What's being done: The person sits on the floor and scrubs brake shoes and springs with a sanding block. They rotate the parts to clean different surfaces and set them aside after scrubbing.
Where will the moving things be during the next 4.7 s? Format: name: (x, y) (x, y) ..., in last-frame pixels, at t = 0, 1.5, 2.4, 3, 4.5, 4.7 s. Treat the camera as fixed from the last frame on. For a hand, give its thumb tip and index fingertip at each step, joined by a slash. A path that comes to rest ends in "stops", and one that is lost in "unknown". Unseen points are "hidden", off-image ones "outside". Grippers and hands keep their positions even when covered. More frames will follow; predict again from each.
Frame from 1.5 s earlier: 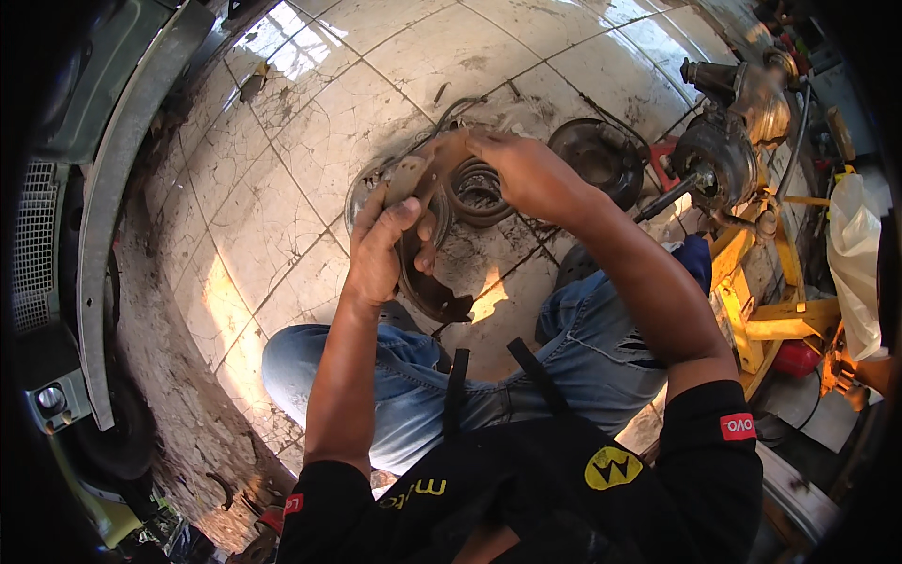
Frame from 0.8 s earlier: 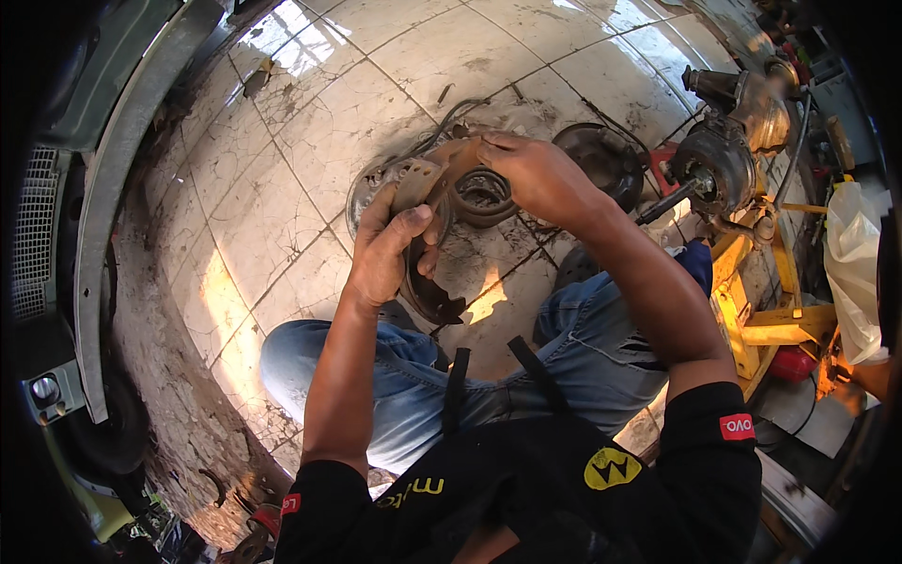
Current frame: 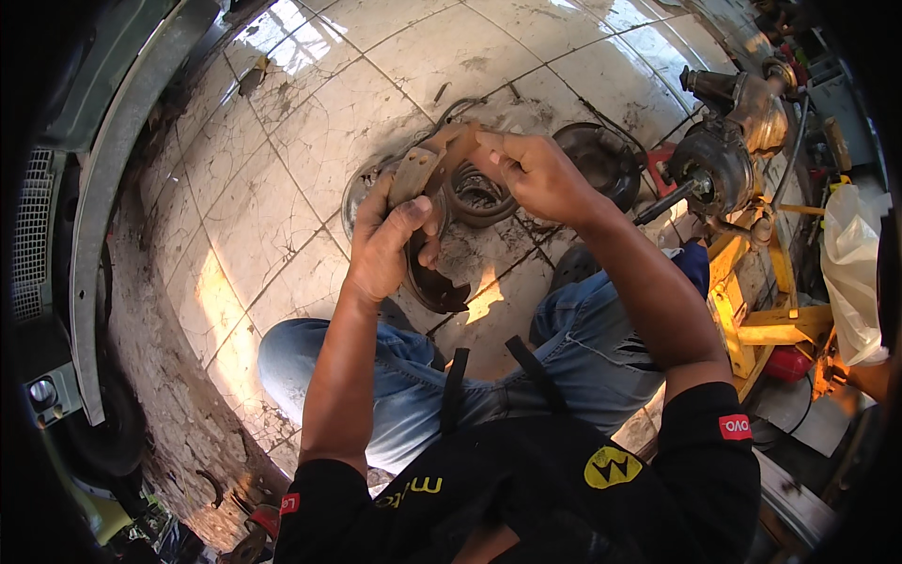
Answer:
rusty curved brake shoe: (414, 202) (416, 204) (421, 206) (419, 202) (439, 182) (442, 182)
round sandpaper disc: (479, 147) (481, 167) (488, 171) (502, 151) (514, 137) (513, 134)
left hand: (425, 197)/(435, 173) (430, 197)/(439, 185) (431, 197)/(442, 178) (428, 194)/(443, 183) (457, 193)/(455, 180) (458, 194)/(456, 180)
right hand: (497, 162)/(475, 145) (488, 160)/(474, 154) (497, 165)/(483, 165) (507, 158)/(501, 149) (518, 153)/(505, 149) (513, 150)/(500, 146)

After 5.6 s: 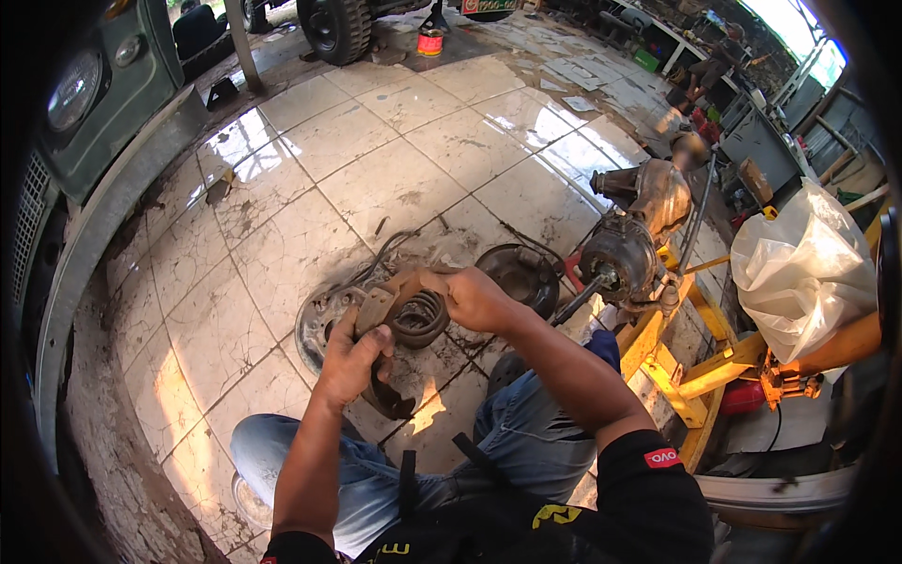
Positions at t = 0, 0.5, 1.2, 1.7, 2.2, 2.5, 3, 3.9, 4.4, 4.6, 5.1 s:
rusty curved brake shoe: (374, 324) (388, 309) (380, 309) (382, 310) (377, 312) (379, 311) (326, 338) (392, 319) (373, 325) (370, 320) (372, 288)
round sandpaper disc: (430, 281) (440, 278) (435, 273) (434, 285) (434, 285) (436, 269) (441, 263) (416, 254) (433, 265) (440, 269) (463, 262)
left hand: (386, 326)/(388, 316) (396, 325)/(389, 309) (392, 319)/(392, 307) (396, 318)/(396, 304) (393, 319)/(392, 308) (389, 312)/(389, 303) (290, 303)/(334, 289) (399, 347)/(389, 314) (396, 342)/(393, 282) (390, 336)/(399, 282) (314, 265)/(312, 247)
right hand: (436, 294)/(424, 289) (434, 281)/(412, 269) (441, 281)/(421, 271) (444, 284)/(422, 274) (447, 286)/(425, 275) (454, 285)/(426, 265) (464, 277)/(440, 244) (449, 277)/(406, 240) (433, 267)/(419, 251) (433, 264)/(421, 255) (456, 259)/(441, 244)

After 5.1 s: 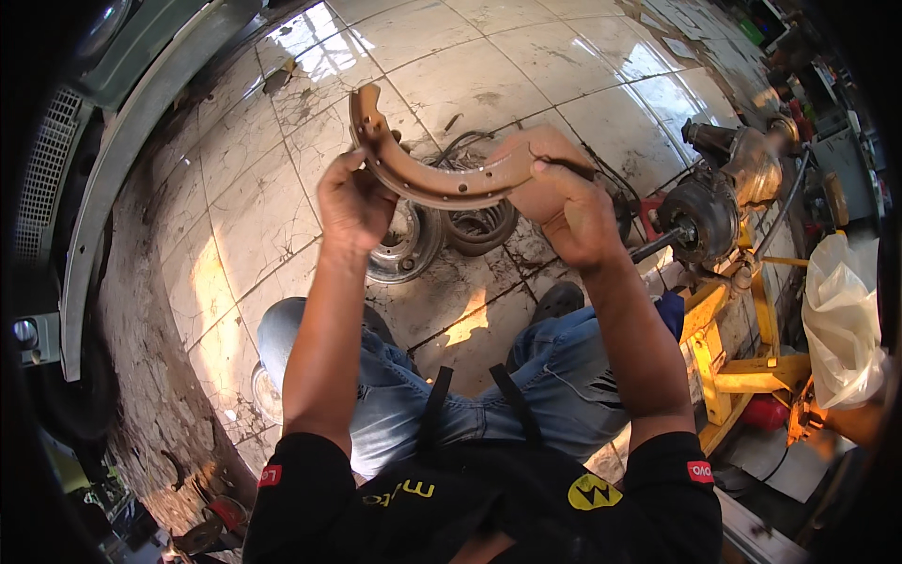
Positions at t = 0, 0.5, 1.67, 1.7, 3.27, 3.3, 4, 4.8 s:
rusty curved brake shoe: (430, 183) (408, 216) (405, 182) (404, 184) (391, 178) (391, 178) (379, 182) (389, 180)
round sandpaper disc: (543, 172) (535, 160) (449, 228) (448, 229) (444, 203) (460, 194) (443, 209) (464, 195)
left hand: (365, 151)/(367, 131) (321, 158)/(330, 163) (434, 188)/(427, 176) (434, 188)/(426, 174) (426, 178)/(413, 153) (426, 176)/(413, 151) (409, 179)/(396, 158) (419, 182)/(407, 154)
right hand: (535, 166)/(520, 147) (528, 161)/(515, 145) (470, 249)/(449, 211) (469, 248)/(447, 211) (472, 238)/(444, 196) (475, 234)/(447, 192) (460, 249)/(430, 196) (478, 230)/(439, 189)

